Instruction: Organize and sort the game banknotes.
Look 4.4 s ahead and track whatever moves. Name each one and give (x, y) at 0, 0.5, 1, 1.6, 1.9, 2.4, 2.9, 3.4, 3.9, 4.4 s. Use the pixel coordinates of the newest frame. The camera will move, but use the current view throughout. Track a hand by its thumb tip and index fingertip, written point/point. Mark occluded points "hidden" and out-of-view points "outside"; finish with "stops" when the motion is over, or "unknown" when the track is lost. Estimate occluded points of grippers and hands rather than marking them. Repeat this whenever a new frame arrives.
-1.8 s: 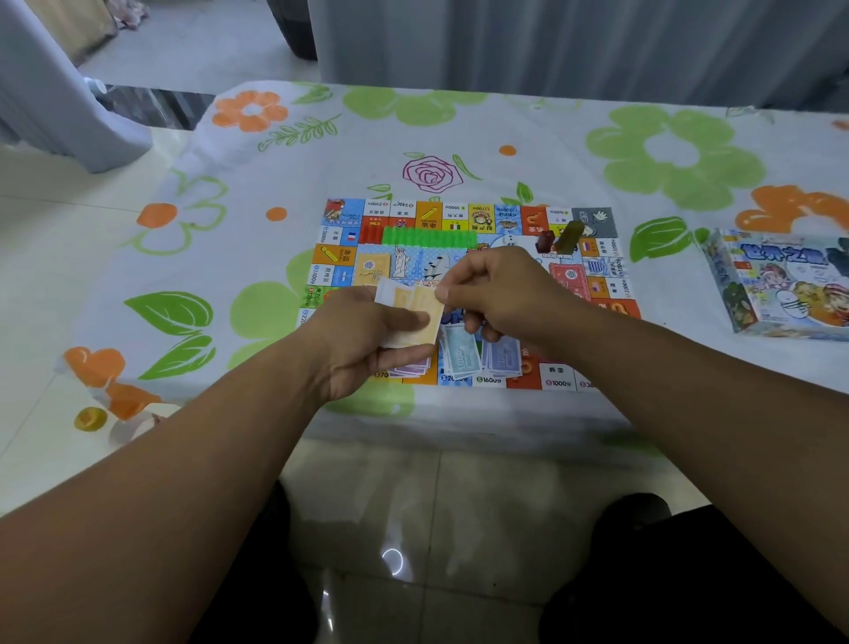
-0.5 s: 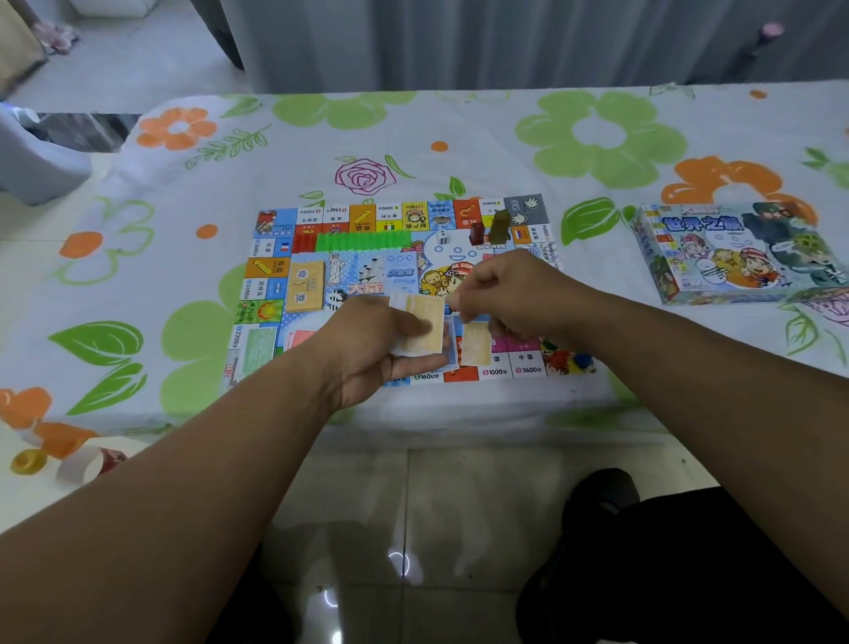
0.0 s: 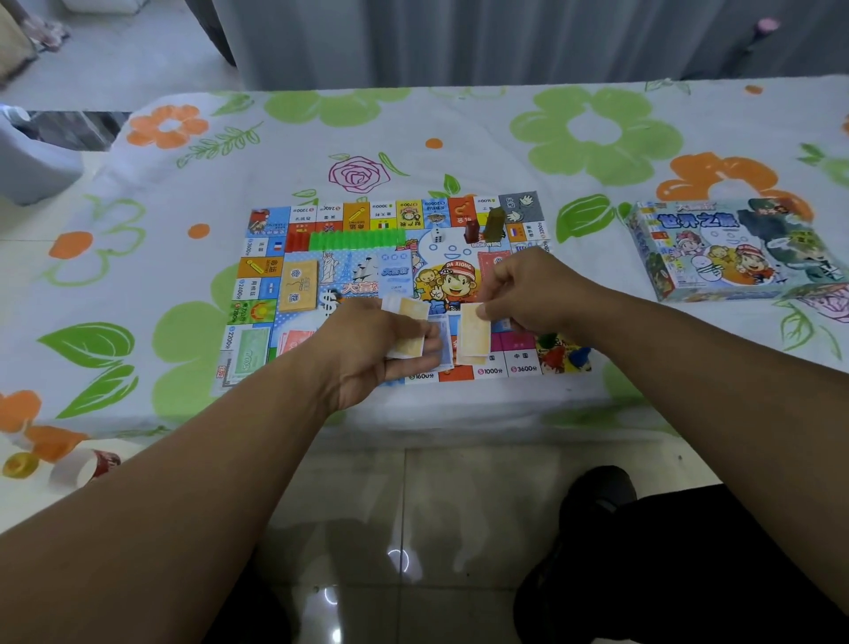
stack of mixed game banknotes: (406, 325) (417, 325) (406, 327) (395, 326) (344, 316) (327, 324) (366, 320) (363, 324) (375, 322) (364, 324)
yellow game banknote: (410, 327) (428, 326) (475, 327) (472, 346) stops
teal game banknote: hidden hidden (408, 328) (412, 327) (402, 306) (394, 342) (397, 352) stops
blue game banknote: hidden hidden hidden hidden (345, 319) (325, 324) (381, 319) (431, 337) (431, 343) hidden
blue game banknote: hidden hidden hidden hidden hidden hidden hidden (364, 324) (394, 322) (434, 335)
left hand: (427, 331)/(429, 325) (432, 334)/(436, 322) (418, 327)/(423, 320) (414, 337)/(419, 314) (365, 322)/(371, 317) (328, 330)/(343, 317) (385, 328)/(384, 313) (367, 327)/(382, 319) (395, 333)/(397, 317) (368, 324)/(382, 319)
right hand: (481, 314)/(483, 309) (446, 301)/(455, 309) (484, 306)/(484, 306) (416, 301)/(426, 310) (410, 287)/(412, 290) (395, 312)/(400, 313) (395, 295)/(399, 295) (437, 311)/(441, 313) (402, 297)/(409, 303) (443, 313)/(444, 315)

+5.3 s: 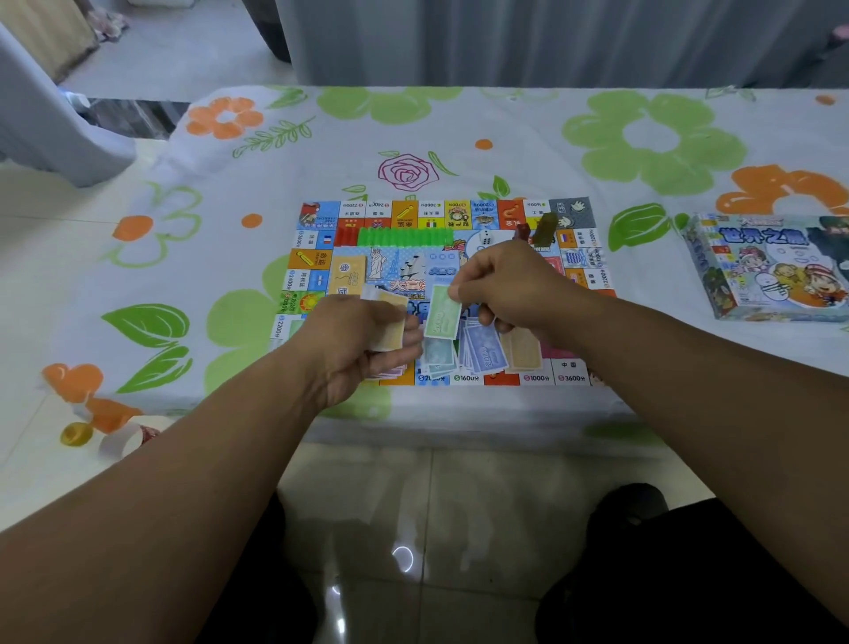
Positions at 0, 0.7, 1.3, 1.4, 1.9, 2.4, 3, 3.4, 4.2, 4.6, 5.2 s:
stack of mixed game banknotes: (386, 319) (318, 318) (222, 340) (220, 340) (283, 327) (348, 326) (423, 321) (433, 322) (308, 332) (237, 358) (244, 352)
green game banknote: (444, 312) (393, 316) (297, 335) (296, 336) (296, 336) (296, 336) (296, 336) (296, 336) hidden hidden hidden
yellow game banknote: (389, 321) (319, 319) (224, 342) (223, 342) (290, 326) (405, 320) (524, 336) (525, 347) stops
green game banknote: hidden hidden hidden hidden hidden (350, 329) (425, 321) (436, 322) (362, 308) (300, 335) (291, 349)
green game banknote: hidden hidden hidden hidden hidden hidden hidden hidden (308, 333) (234, 359) (254, 352)
left hand: (405, 317)/(409, 317) (320, 308)/(337, 302) (223, 326)/(239, 319) (223, 326)/(240, 317) (290, 332)/(304, 314) (371, 323)/(379, 320) (437, 315)/(441, 315) (444, 317)/(452, 314) (319, 326)/(332, 312) (229, 350)/(256, 342) (255, 355)/(265, 340)
right hand: (455, 294)/(456, 296) (401, 297)/(408, 300) (300, 316)/(312, 314) (298, 317)/(310, 317) (294, 284)/(314, 299) (406, 295)/(407, 295) (530, 317)/(523, 315) (533, 317)/(534, 315) (373, 288)/(381, 290) (313, 314)/(321, 311) (264, 317)/(283, 325)

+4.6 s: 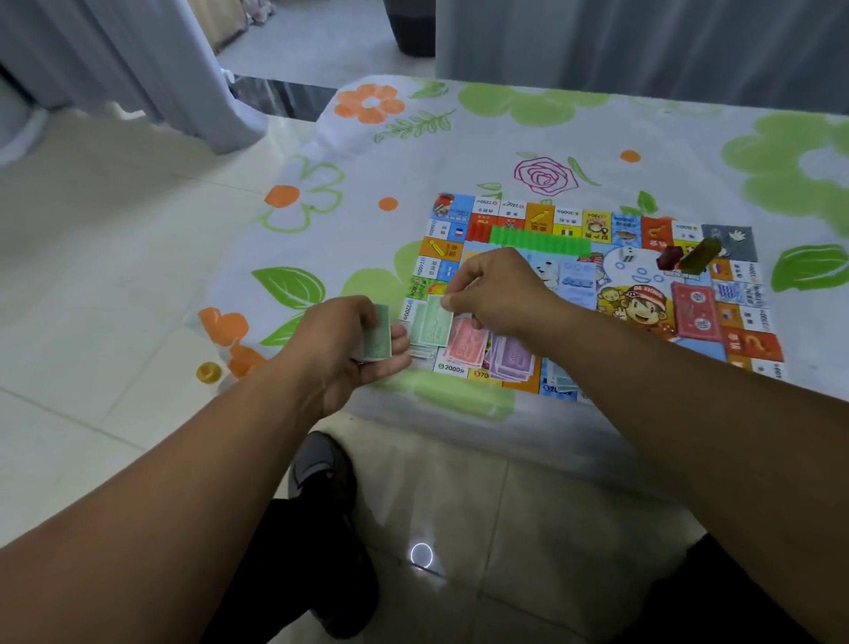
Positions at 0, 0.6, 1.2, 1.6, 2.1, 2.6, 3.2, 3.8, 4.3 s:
stack of mixed game banknotes: (375, 333) (383, 328) (359, 332) (386, 325) (444, 320) (483, 324) (518, 328) (533, 329) (560, 332)
green game banknote: (375, 333) (396, 330) (420, 325) stops
teal game banknote: hidden hidden (362, 333) (391, 326) (461, 320) (553, 336) (566, 362) stops
blue game banknote: hidden hidden hidden hidden hidden (485, 326) (523, 330) (601, 341) (614, 362)
blue game banknote: hidden hidden hidden hidden hidden hidden hidden (528, 332) (557, 334)
left hand: (372, 324)/(393, 321) (395, 333)/(403, 321) (377, 336)/(379, 333) (389, 333)/(403, 321) (461, 326)/(461, 311) (501, 329)/(506, 326) (519, 343)/(532, 327) (550, 338)/(555, 333) (567, 347)/(579, 328)
right hand: (447, 303)/(454, 302) (407, 298)/(419, 309) (431, 306)/(439, 309) (433, 296)/(440, 299) (470, 300)/(477, 302) (562, 314)/(569, 317) (571, 315)/(576, 321) (607, 316)/(612, 319) (616, 330)/(616, 319)

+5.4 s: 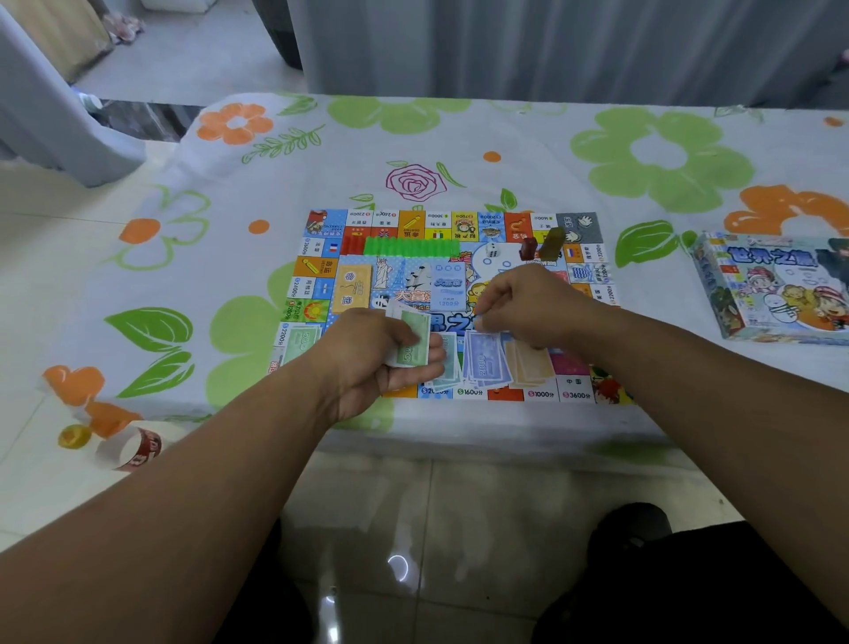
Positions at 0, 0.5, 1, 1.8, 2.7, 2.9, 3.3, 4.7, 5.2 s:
stack of mixed game banknotes: (409, 335) (368, 337) (243, 360) (288, 342) (362, 337) (375, 337) (389, 335) (399, 333) (401, 337)
green game banknote: (413, 337) (381, 338) (311, 327) hidden hidden hidden (297, 341) stops
teal game banknote: hidden hidden (240, 360) (289, 343) (437, 349) (439, 358) (439, 358) hidden hidden
teal game banknote: hidden hidden hidden hidden (367, 338) (382, 337) (409, 339) (442, 363) (442, 363)
blue game banknote: hidden hidden hidden hidden hidden hidden (381, 326) (467, 336) (483, 360)
left hand: (412, 348)/(429, 340) (385, 345)/(390, 327) (253, 349)/(261, 350) (290, 353)/(307, 331) (365, 341)/(382, 330) (376, 350)/(390, 332) (404, 350)/(409, 332) (416, 337)/(423, 336) (404, 345)/(422, 337)
right hand: (476, 325)/(479, 321) (380, 316)/(391, 317) (313, 306)/(331, 310) (298, 305)/(317, 316) (440, 324)/(449, 330) (443, 323)/(450, 326) (416, 318)/(422, 319) (480, 315)/(481, 319) (486, 330)/(488, 324)

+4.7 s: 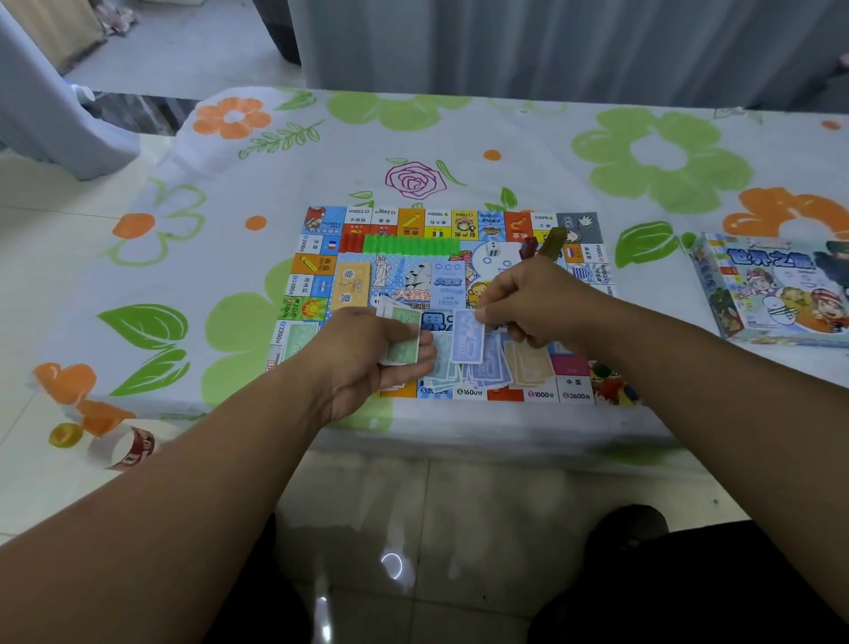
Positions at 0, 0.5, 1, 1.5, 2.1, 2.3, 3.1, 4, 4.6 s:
stack of mixed game banknotes: (399, 332) (401, 337) (361, 334) (226, 348) (250, 350) (249, 351) (233, 356) (362, 325) (443, 333)
blue game banknote: (468, 336) (487, 360) stops
green game banknote: (402, 335) (405, 338) (373, 337) (304, 332) (294, 353) (294, 353) hidden hidden hidden
green game banknote: hidden hidden hidden (232, 348) (265, 349) (270, 350) (296, 346) stops
yellow game banknote: hidden hidden hidden hidden hidden (236, 338) (234, 357) (428, 321) (535, 352)
teal game banknote: hidden hidden hidden hidden hidden hidden hidden (364, 327) (446, 335)
left hand: (416, 336)/(423, 335) (404, 345)/(422, 337) (378, 340)/(385, 323) (248, 342)/(257, 346) (261, 358)/(273, 344) (266, 356)/(270, 346) (238, 360)/(254, 354) (380, 321)/(387, 319) (455, 326)/(462, 325)
right hand: (480, 315)/(482, 318) (486, 329)/(488, 323) (380, 315)/(389, 317) (314, 309)/(331, 310) (273, 318)/(290, 322) (275, 325)/(282, 326) (309, 321)/(312, 318) (437, 296)/(438, 298) (538, 332)/(537, 329)

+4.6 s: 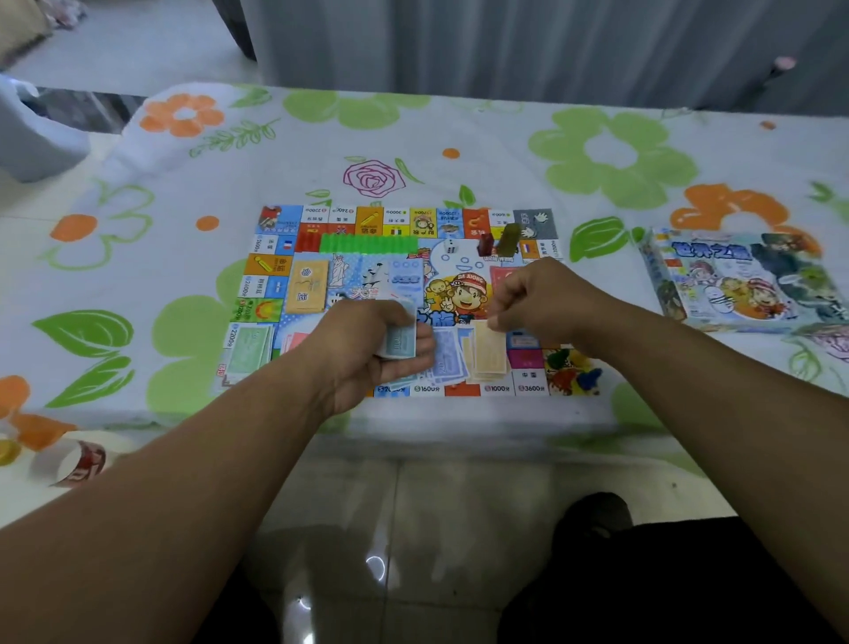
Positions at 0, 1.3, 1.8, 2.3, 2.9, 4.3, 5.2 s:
stack of mixed game banknotes: (398, 331) (327, 330) (365, 328) (367, 330) (390, 327) (405, 326) (410, 326)
teal game banknote: (399, 332) (398, 354) (400, 364) stops
blue game banknote: hidden (327, 332) (374, 330) (438, 343) (442, 355) hidden hidden
blue game banknote: hidden hidden hidden (369, 331) (404, 329) (448, 357) (448, 357)
yellow game banknote: hidden hidden hidden hidden (380, 315) (451, 327) (485, 355)
left hand: (409, 323)/(417, 322) (330, 323)/(347, 320) (379, 329)/(377, 319) (380, 326)/(388, 325) (405, 337)/(411, 321) (424, 331)/(432, 325) (413, 339)/(424, 323)
right hand: (492, 327)/(492, 324) (402, 333)/(406, 332) (382, 308)/(392, 314) (439, 324)/(442, 323) (409, 308)/(421, 312) (459, 307)/(461, 308) (445, 308)/(450, 309)

